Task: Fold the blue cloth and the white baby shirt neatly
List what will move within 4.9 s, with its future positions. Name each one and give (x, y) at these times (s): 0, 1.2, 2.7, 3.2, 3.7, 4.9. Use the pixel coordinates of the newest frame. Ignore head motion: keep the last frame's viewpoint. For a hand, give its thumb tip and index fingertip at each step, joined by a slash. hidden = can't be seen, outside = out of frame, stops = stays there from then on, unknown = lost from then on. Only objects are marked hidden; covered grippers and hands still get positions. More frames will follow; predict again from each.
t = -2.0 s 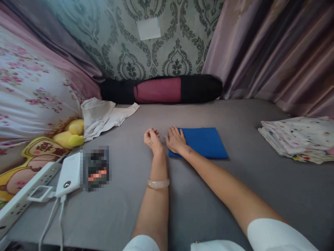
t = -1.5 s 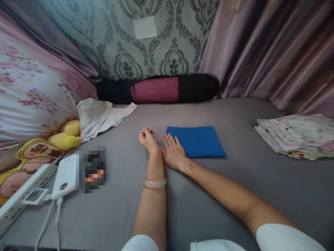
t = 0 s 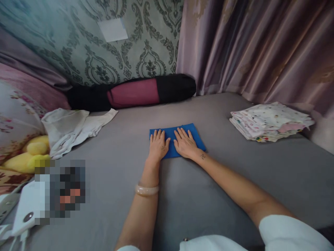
blue cloth: (174, 141) (174, 141) (177, 143) (177, 142) (174, 118) (176, 137)
right hand: (175, 140)/(175, 131) (185, 133)/(188, 126) (186, 128)/(184, 126) (190, 127)/(185, 125) (192, 108)/(187, 106) (191, 138)/(186, 139)

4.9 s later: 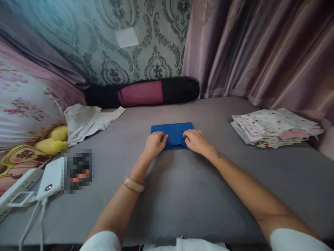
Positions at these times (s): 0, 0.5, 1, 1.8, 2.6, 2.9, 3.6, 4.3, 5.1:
left hand: (167, 136)/(166, 138) (174, 136)/(170, 129) (170, 130)/(169, 124) (168, 130)/(164, 124) (164, 131)/(157, 126) (162, 129)/(156, 125) (143, 123)/(144, 125) (138, 124)/(141, 126) (135, 126)/(136, 126)
right hand: (188, 137)/(183, 138) (176, 136)/(175, 129) (173, 132)/(171, 124) (178, 131)/(178, 123) (184, 129)/(186, 123) (184, 128)/(187, 122) (181, 128)/(184, 121) (172, 130)/(176, 123) (156, 132)/(160, 125)

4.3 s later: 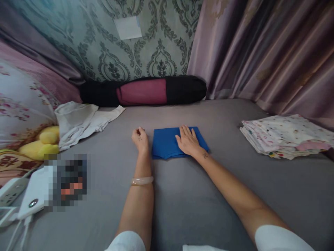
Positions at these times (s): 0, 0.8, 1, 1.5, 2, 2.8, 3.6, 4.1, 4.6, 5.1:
blue cloth: (177, 142) (177, 142) (177, 142) (177, 142) (177, 142) (177, 142) (179, 144) (179, 143) (176, 145) (209, 136)
left hand: (140, 128)/(143, 129) (136, 130)/(137, 129) (134, 131)/(136, 129) (129, 131)/(130, 130) (128, 131)/(130, 130) (150, 131)/(148, 132) (159, 141)/(153, 142) (160, 142)/(154, 141) unknown
right hand: (177, 135)/(181, 127) (159, 136)/(163, 128) (157, 137)/(161, 129) (151, 136)/(155, 128) (148, 139)/(153, 130) (166, 140)/(171, 130) (202, 132)/(198, 135) (198, 136)/(199, 137) (199, 138)/(198, 140) (227, 128)/(226, 131)

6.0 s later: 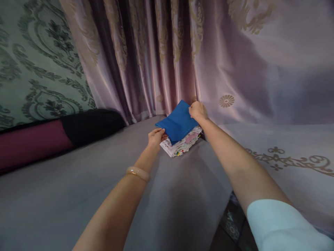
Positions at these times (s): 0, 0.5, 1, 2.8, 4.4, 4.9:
blue cloth: (178, 123) (179, 128) (178, 131) hidden hidden hidden
left hand: (166, 128)/(164, 129) (167, 134)/(165, 135) (172, 134)/(168, 131) (4, 244)/(3, 240) outside outside

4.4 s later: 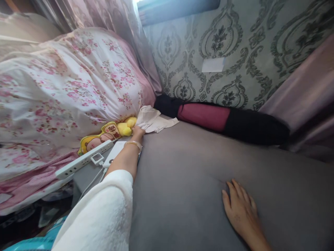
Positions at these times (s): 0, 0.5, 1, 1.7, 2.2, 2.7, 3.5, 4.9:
white baby shirt: (153, 121) (155, 120) (162, 121) (205, 154) (239, 190) (239, 193) (246, 196) outside
left hand: (148, 129)/(143, 125) (150, 129)/(146, 128) (163, 129)/(161, 128) (193, 147)/(191, 143) (223, 167)/(224, 161) (226, 167)/(216, 159) (231, 189)/(222, 191) (265, 119)/(248, 115)
right hand: (225, 193)/(227, 183) (225, 193)/(227, 183) (225, 192)/(226, 183) (228, 192)/(228, 181) (237, 198)/(243, 182) (244, 194)/(244, 183) (253, 196)/(247, 185) unknown

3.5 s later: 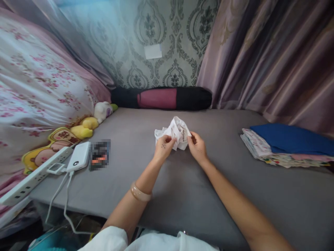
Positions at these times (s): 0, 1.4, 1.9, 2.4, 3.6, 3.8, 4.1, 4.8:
white baby shirt: (175, 133) (188, 124) (186, 112) (186, 124) (191, 109) (185, 116) (186, 114) (187, 119)
left hand: (176, 138)/(173, 142) (153, 79)/(151, 81) unknown
right hand: (188, 136)/(187, 133) (237, 89)/(233, 88) (232, 90)/(228, 91) (239, 93)/(232, 95) (234, 91)/(228, 91) (231, 94)/(227, 93) (227, 86)/(225, 87) (250, 85)/(244, 85)

